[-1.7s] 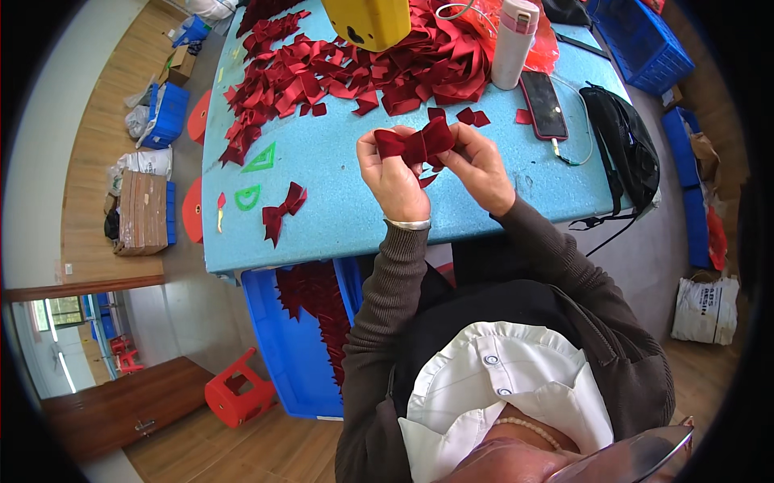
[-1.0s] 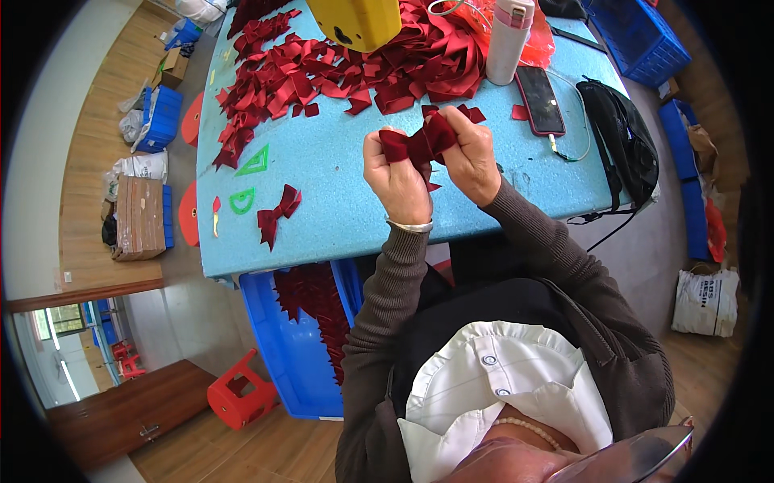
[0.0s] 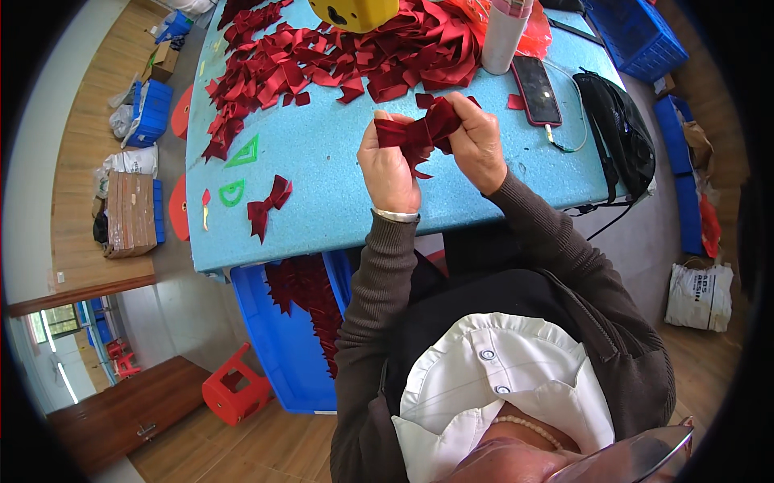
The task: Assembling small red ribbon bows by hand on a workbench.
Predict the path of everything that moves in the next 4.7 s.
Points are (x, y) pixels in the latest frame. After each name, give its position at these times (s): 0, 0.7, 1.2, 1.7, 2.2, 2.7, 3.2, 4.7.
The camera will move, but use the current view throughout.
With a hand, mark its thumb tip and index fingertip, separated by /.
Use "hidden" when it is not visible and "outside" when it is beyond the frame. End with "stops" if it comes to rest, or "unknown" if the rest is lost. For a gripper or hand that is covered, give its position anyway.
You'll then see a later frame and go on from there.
dark red velvet ribbon bow: (418, 133) (414, 139) (407, 136) (407, 141) (408, 140) (399, 138) (407, 143) (409, 140)
left hand: (374, 114)/(406, 122) (377, 117)/(406, 127) (362, 120)/(389, 123) (364, 124)/(393, 128) (366, 122)/(396, 131) (365, 118)/(388, 125) (368, 120)/(391, 127) (380, 123)/(393, 139)
right hand: (445, 118)/(434, 110) (430, 126)/(421, 120) (434, 127)/(421, 116) (437, 127)/(424, 115) (439, 125)/(425, 116) (421, 131)/(414, 123) (421, 126)/(417, 123) (427, 119)/(417, 119)

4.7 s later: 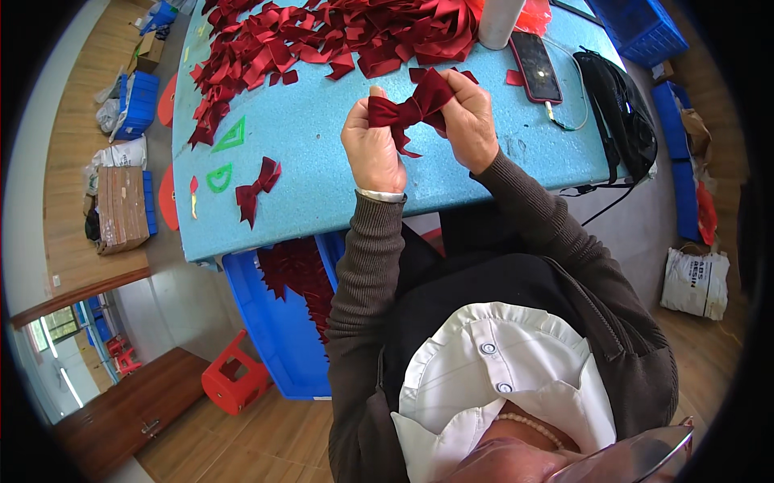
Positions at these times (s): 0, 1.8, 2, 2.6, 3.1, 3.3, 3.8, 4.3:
dark red velvet ribbon bow: (410, 111) (403, 124) (398, 123) (387, 118) (380, 117) (386, 112) (393, 116) (382, 113)
left hand: (373, 89)/(390, 110) (370, 104)/(383, 121) (368, 105)/(383, 121) (353, 107)/(368, 116) (344, 106)/(359, 113) (350, 101)/(364, 108) (363, 103)/(369, 108) (352, 101)/(357, 107)
right hand: (433, 85)/(420, 86) (424, 108)/(414, 105) (418, 110)/(410, 106) (408, 114)/(400, 114) (400, 134)/(395, 137) (403, 136)/(401, 136) (410, 145)/(411, 150) (409, 146)/(409, 158)

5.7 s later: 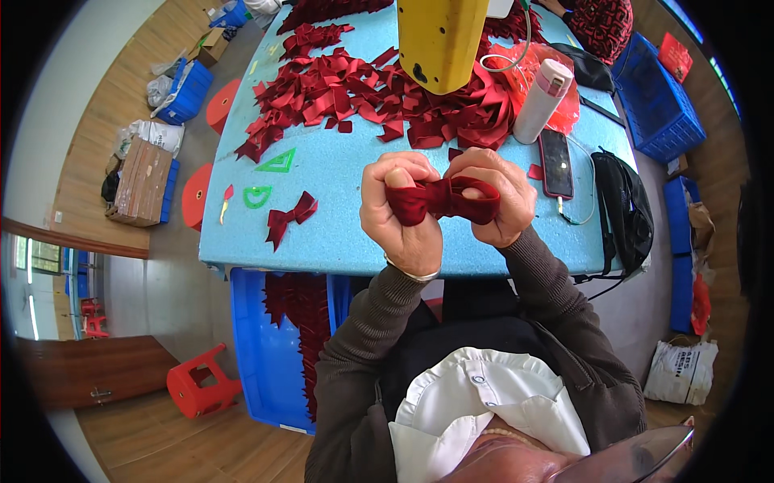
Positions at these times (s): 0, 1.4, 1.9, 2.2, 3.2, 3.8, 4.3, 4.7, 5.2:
dark red velvet ribbon bow: (441, 198) (432, 196) (427, 204) (427, 205) (437, 203) (436, 206) (444, 200) (451, 197) (442, 195)
left hand: (404, 168)/(414, 174) (417, 176)/(411, 179) (421, 177)/(401, 187) (414, 177)/(398, 189) (427, 195)/(422, 195) (426, 192)/(422, 193) (432, 186)/(425, 181) (435, 187)/(435, 186) (423, 181)/(425, 183)
right hand: (457, 184)/(461, 171) (441, 175)/(440, 179) (431, 190)/(426, 197) (429, 191)/(424, 200) (435, 190)/(436, 198) (434, 197)/(436, 200) (449, 184)/(440, 195) (458, 178)/(445, 193) (455, 176)/(440, 190)

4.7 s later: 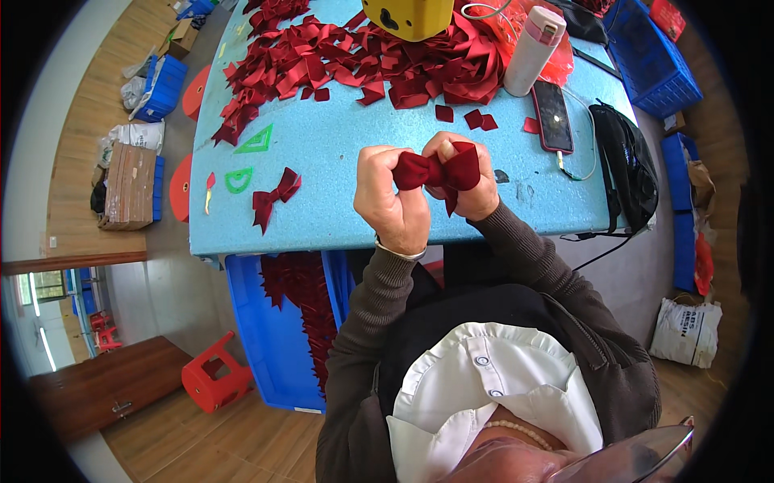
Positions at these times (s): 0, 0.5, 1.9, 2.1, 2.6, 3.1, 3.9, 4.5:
dark red velvet ribbon bow: (435, 171) (423, 169) (351, 211) (351, 211) (386, 194) (410, 177) stops
left hand: (410, 159)/(410, 158) (394, 153)/(396, 155) (332, 204)/(330, 204) (330, 201)/(329, 202) (367, 186)/(365, 185) (391, 172)/(388, 174) (380, 165)/(373, 165) (386, 164)/(384, 168)
right hand: (442, 144)/(427, 166) (438, 141)/(420, 162) (362, 206)/(360, 210) (363, 204)/(359, 208) (398, 189)/(393, 187) (419, 172)/(414, 167) (419, 168)/(412, 172) (419, 164)/(412, 169)

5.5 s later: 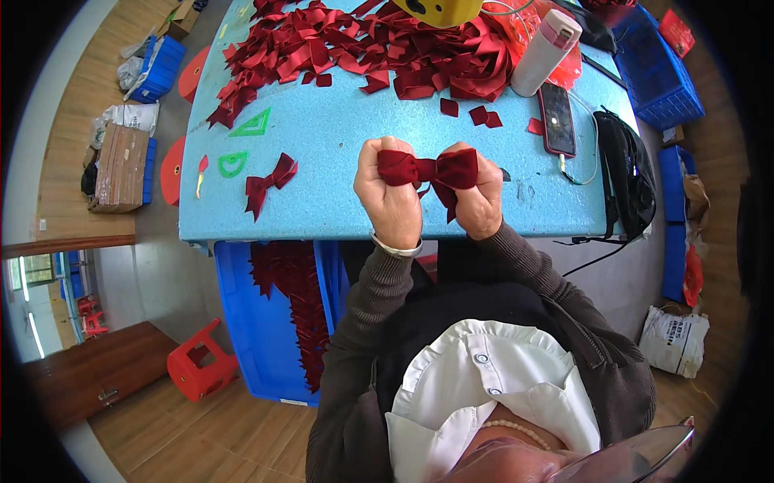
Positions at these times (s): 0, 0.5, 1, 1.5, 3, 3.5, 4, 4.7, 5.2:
dark red velvet ribbon bow: (427, 170) (437, 165) (427, 169) (463, 183) (477, 329) (483, 182) (454, 139) stops
left hand: (392, 141)/(400, 152) (421, 175)/(416, 158) (422, 173)/(417, 169) (456, 184)/(450, 178) (472, 328)/(467, 320) (473, 178)/(471, 174) (445, 132)/(442, 127) (440, 126)/(437, 123) (443, 123)/(439, 120)
right hand: (447, 164)/(437, 172) (456, 160)/(446, 159) (471, 202)/(466, 213) (509, 197)/(497, 182) (478, 333)/(476, 316) (489, 166)/(485, 165) (456, 124)/(456, 125) (455, 121)/(444, 110) (457, 119)/(447, 109)

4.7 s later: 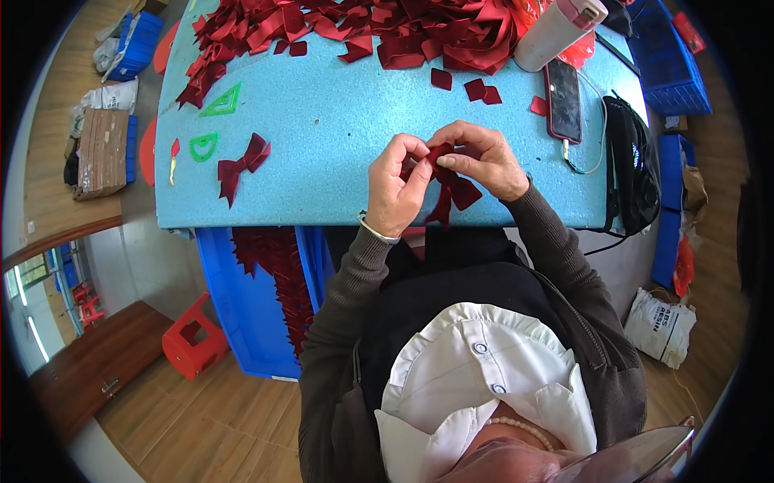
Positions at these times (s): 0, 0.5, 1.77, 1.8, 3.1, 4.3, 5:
dark red velvet ribbon bow: (449, 176) (448, 178) (450, 166) (449, 165) (441, 172) (457, 184) (468, 186)
left hand: (427, 159)/(423, 153) (432, 156)/(425, 150) (451, 167)/(441, 159) (449, 166)/(439, 159) (433, 171)/(421, 169) (450, 181)/(441, 180) (452, 180)/(451, 173)
right hand: (450, 153)/(435, 135) (453, 149)/(439, 132) (452, 142)/(446, 137) (453, 141)/(447, 135) (448, 146)/(443, 136) (467, 164)/(473, 155) (476, 189)/(469, 150)

